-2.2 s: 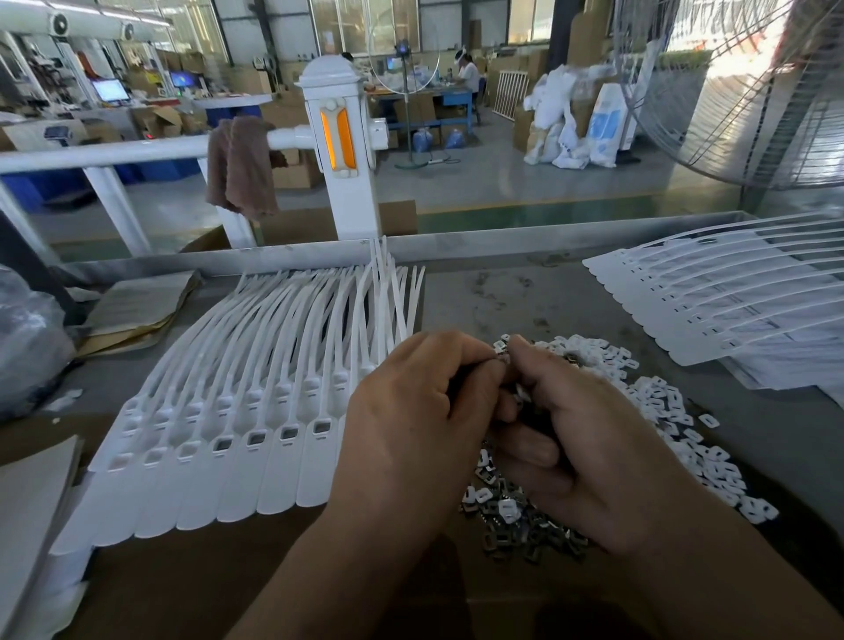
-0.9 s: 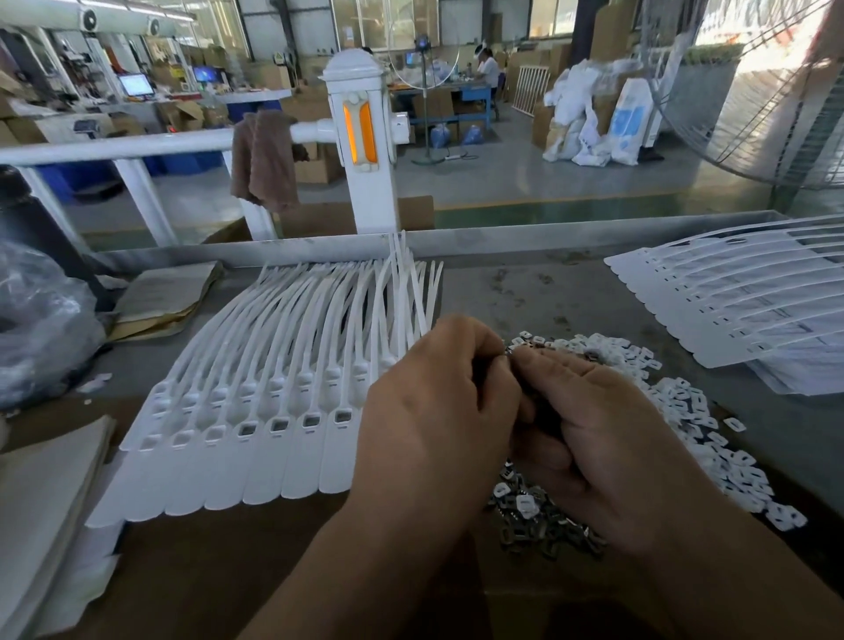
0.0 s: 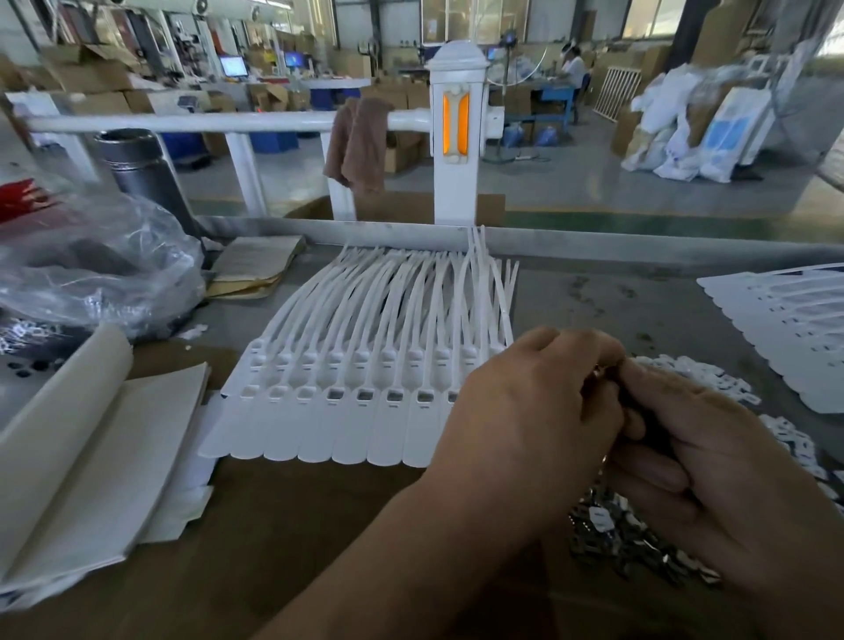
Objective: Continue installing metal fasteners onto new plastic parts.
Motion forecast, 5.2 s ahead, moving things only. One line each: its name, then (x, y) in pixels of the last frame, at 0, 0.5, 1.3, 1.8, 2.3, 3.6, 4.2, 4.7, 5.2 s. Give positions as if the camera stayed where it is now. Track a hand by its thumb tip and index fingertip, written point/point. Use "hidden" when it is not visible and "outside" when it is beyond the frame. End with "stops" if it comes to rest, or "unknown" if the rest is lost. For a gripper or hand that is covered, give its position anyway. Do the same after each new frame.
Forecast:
handful of small metal fasteners: hidden hidden (692, 412) (679, 413) (668, 415) (676, 410) hidden hidden hidden
small metal fastener clip: (600, 372) (606, 372) (392, 359) (297, 396) (308, 392) stops
small metal fastener clip: hidden hidden hidden hidden hidden hidden (594, 387) (574, 399) (503, 460)
left hand: (613, 377)/(635, 360) (604, 380)/(619, 374) (395, 372)/(403, 348) (290, 408)/(297, 398) (312, 392)/(313, 389) (278, 409)/(304, 391) (595, 405)/(585, 403) (597, 410)/(589, 406) (471, 386)/(470, 393)
right hand: (623, 362)/(631, 422) (614, 378)/(619, 427) (664, 377)/(638, 389) unknown

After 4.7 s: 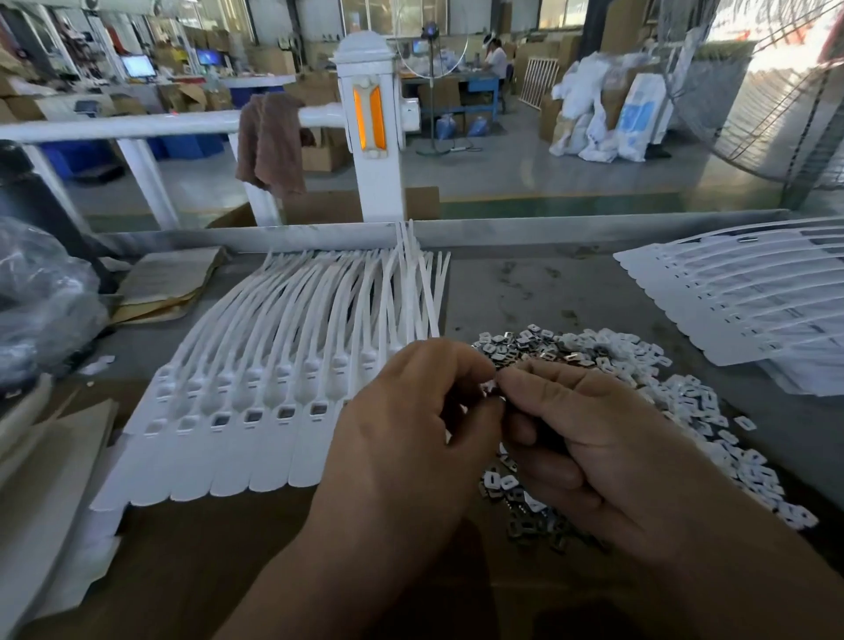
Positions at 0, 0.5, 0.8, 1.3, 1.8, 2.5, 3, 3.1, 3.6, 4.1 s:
small metal fastener clip: (489, 387) (426, 459) (426, 459) hidden hidden (176, 398) (188, 418) (192, 418) (192, 422) (193, 426)
left hand: (510, 395)/(502, 392) (384, 388)/(385, 395) (338, 461)/(343, 436) (440, 481)/(435, 456) (381, 419)/(397, 412) (174, 403)/(186, 384) (194, 408)/(194, 409) (196, 404)/(199, 402) (164, 411)/(182, 392) (164, 430)/(190, 416)
right hand: (503, 376)/(522, 424) (508, 362)/(498, 393) (539, 343)/(535, 365) (527, 336)/(530, 355) (519, 333)/(515, 348) (515, 335)/(508, 356) (519, 337)/(509, 355) (519, 336)/(509, 356) (526, 334)/(517, 350) (526, 333)/(515, 350)

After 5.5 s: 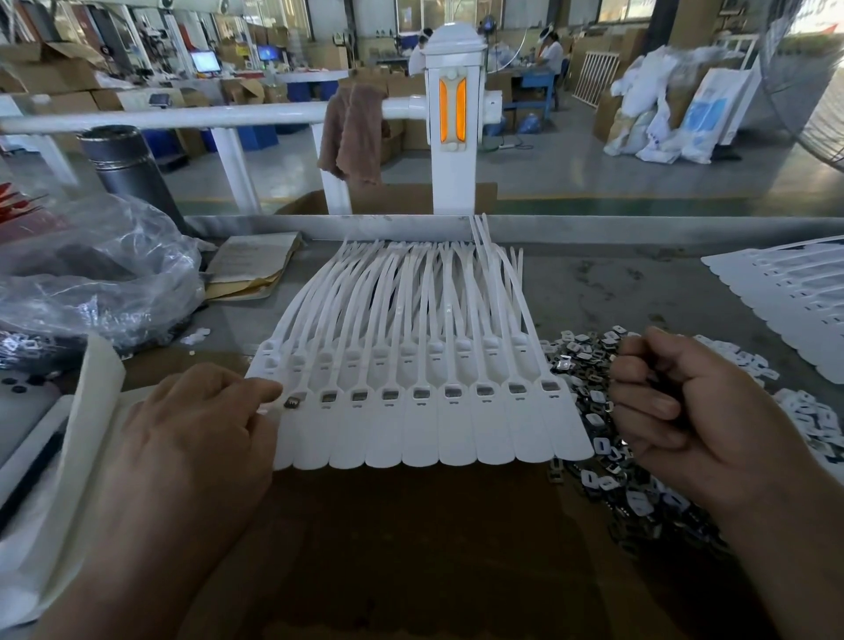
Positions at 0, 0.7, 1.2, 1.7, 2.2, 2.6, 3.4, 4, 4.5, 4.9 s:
small metal fastener clip: hidden hidden hidden hidden hidden hidden hidden hidden (638, 347) (420, 350)
small white plastic cap: hidden hidden hidden hidden hidden (664, 407) (676, 419) stops
left hand: (259, 413)/(270, 383) (271, 408)/(290, 386) (292, 412)/(307, 388) (278, 431)/(304, 392) (285, 413)/(307, 383) (457, 422)/(456, 375) (664, 364)/(654, 369) (655, 343)/(663, 352) (624, 355)/(645, 370) (410, 367)/(411, 347)
right hand: (636, 332)/(632, 350) (636, 332)/(633, 349) (635, 333)/(630, 349) (635, 333)/(633, 349) (639, 333)/(630, 347) (704, 304)/(625, 311) (719, 306)/(626, 316) (685, 319)/(620, 331) (674, 326)/(623, 329) (668, 326)/(629, 329)

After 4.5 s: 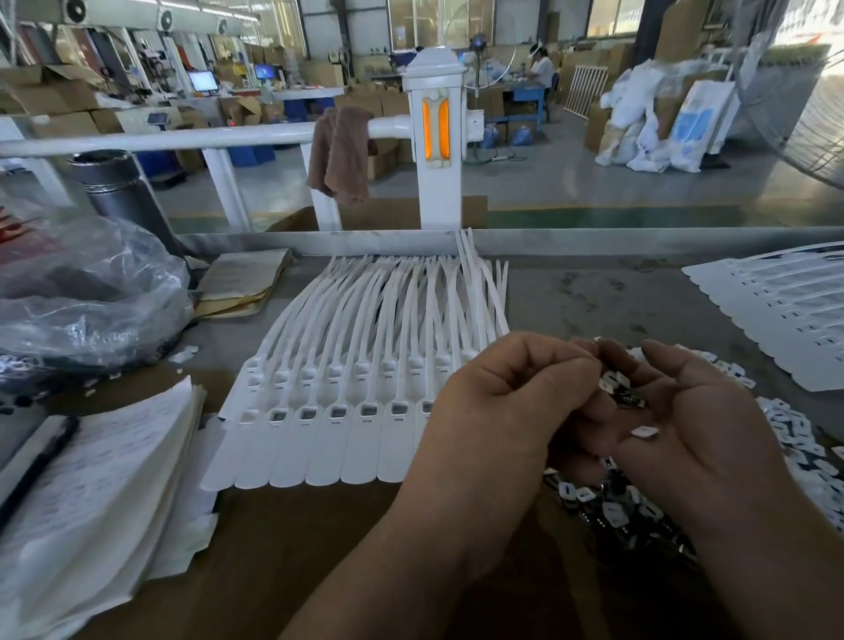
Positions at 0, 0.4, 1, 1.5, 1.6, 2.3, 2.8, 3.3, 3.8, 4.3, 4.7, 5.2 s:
small metal fastener clip: (597, 362) (389, 368) (237, 413) (257, 413) (257, 413) (250, 416) stops
small white plastic cap: (645, 431) (648, 430) (645, 433) (649, 432) (649, 432) (649, 432) (651, 432) (649, 428) (654, 425) (464, 388) (300, 356) (246, 393)
left hand: (585, 370)/(604, 384) (378, 385)/(381, 365) (225, 406)/(236, 405) (250, 409)/(257, 407) (251, 411)/(258, 411) (240, 397)/(242, 406) (231, 403)/(241, 408) (264, 365)/(238, 351) (647, 410)/(624, 403) (659, 373)/(656, 392) (280, 366)/(297, 347) (237, 402)/(244, 383)
right hand: (641, 339)/(595, 342) (638, 338)/(601, 341) (631, 340)/(596, 345) (635, 337)/(602, 344) (635, 337)/(602, 344) (636, 337)/(604, 345) (637, 337)/(605, 345) (604, 364)/(584, 337) (644, 329)/(584, 324) (634, 346)/(625, 335) (619, 356)/(605, 339) (632, 372)/(598, 346)

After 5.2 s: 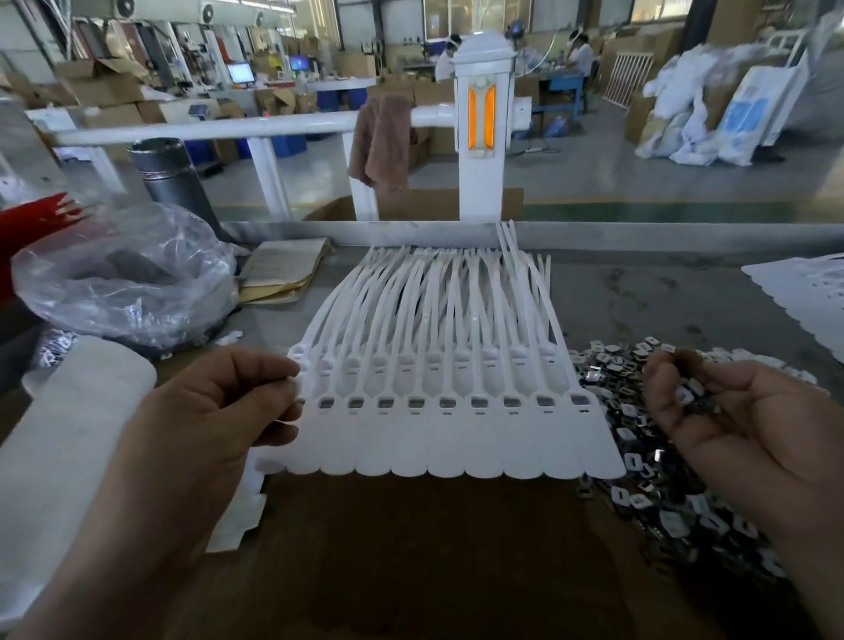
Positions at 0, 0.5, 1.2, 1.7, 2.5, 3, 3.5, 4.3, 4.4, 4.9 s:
handful of small metal fasteners: (694, 396) (696, 394) (698, 394) (698, 393) (699, 394) (700, 393) (701, 393) (677, 382) (683, 384) (675, 395)
small white plastic cap: (298, 379) (293, 396) (300, 395) (294, 400) (301, 403) stops
left hand: (289, 387)/(297, 368) (287, 396)/(293, 392) (299, 397)/(295, 388) (284, 387)/(285, 406) (303, 394)/(293, 406) (292, 400)/(296, 407) (294, 394)/(292, 409) (669, 374)/(652, 383) (685, 368)/(665, 380) (657, 341)/(651, 360)
right hand: (706, 375)/(656, 346) (689, 361)/(667, 344) (688, 360)/(670, 344) (690, 358)/(675, 345) (692, 356)/(677, 345) (694, 356)/(676, 344) (695, 354)/(683, 344) (775, 298)/(627, 329) (777, 302)/(629, 331) (707, 321)/(642, 335)

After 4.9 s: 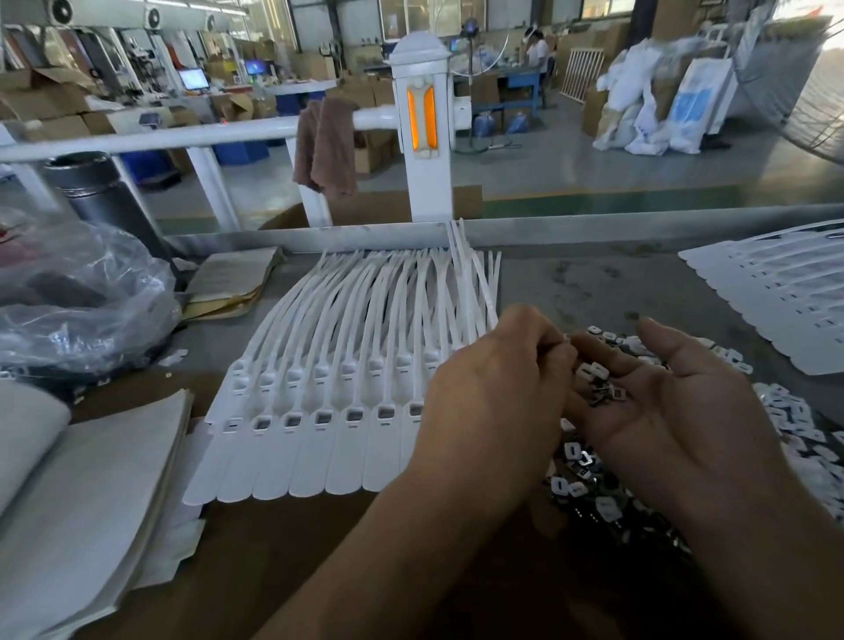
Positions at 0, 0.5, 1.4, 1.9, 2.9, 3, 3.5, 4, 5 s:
strip of white plastic seal tags: (356, 399) (356, 399) (378, 397) (378, 397) (380, 397) (380, 399) (379, 399) (380, 400) (349, 406)
handful of small metal fasteners: (600, 383) (609, 381) (614, 382) (617, 381) (621, 380) (621, 379) (621, 380) (622, 380) (592, 376)
small white plastic cap: hidden (268, 387) (262, 419) (264, 420) (265, 421) (268, 422) (264, 424) stops
left hand: (571, 333)/(568, 352) (268, 396)/(274, 388) (255, 406)/(255, 420) (259, 402)/(254, 420) (264, 403)/(230, 394) (272, 408)/(236, 395) (269, 407)/(249, 400) (268, 411)/(247, 391) (567, 357)/(563, 348)
right hand: (624, 310)/(568, 326) (623, 318)/(572, 326) (625, 322)/(582, 331) (626, 322)/(586, 333) (631, 320)/(596, 333) (631, 321)/(597, 334) (629, 321)/(597, 334) (631, 321)/(595, 334) (671, 287)/(549, 319)

